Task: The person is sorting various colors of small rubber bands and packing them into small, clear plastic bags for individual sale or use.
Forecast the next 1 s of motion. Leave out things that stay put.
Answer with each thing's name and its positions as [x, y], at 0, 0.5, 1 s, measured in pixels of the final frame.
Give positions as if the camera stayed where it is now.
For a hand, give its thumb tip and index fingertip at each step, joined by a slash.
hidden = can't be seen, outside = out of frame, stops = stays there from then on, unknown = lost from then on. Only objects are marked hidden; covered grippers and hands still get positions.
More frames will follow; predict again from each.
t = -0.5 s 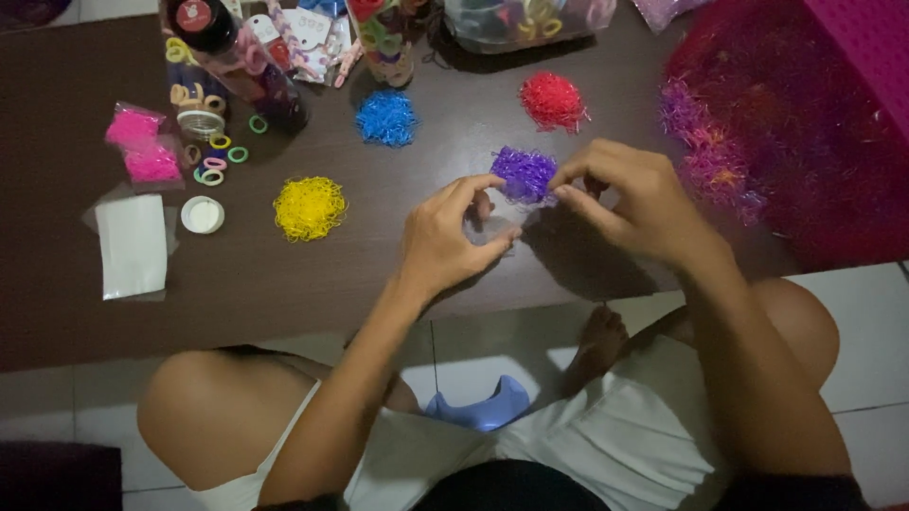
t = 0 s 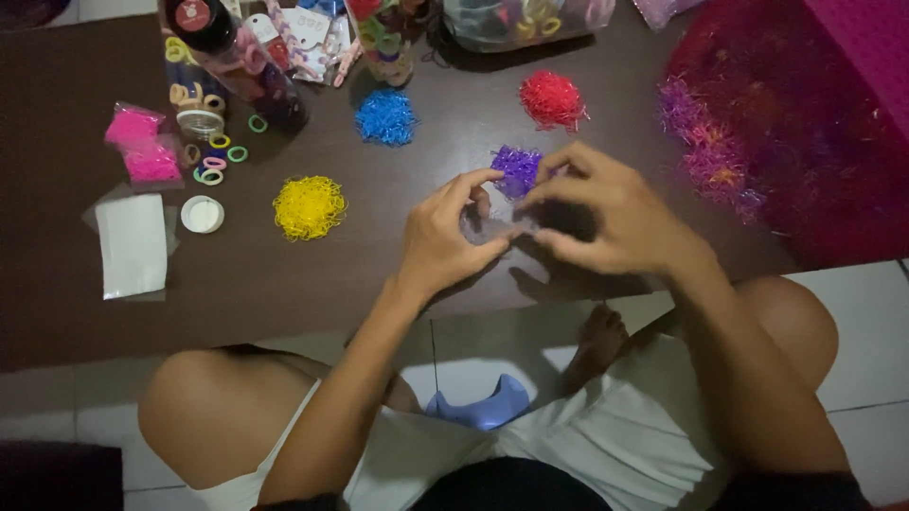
right hand: [535, 238]/[529, 204] [525, 211]/[532, 208] [513, 225]/[507, 221]

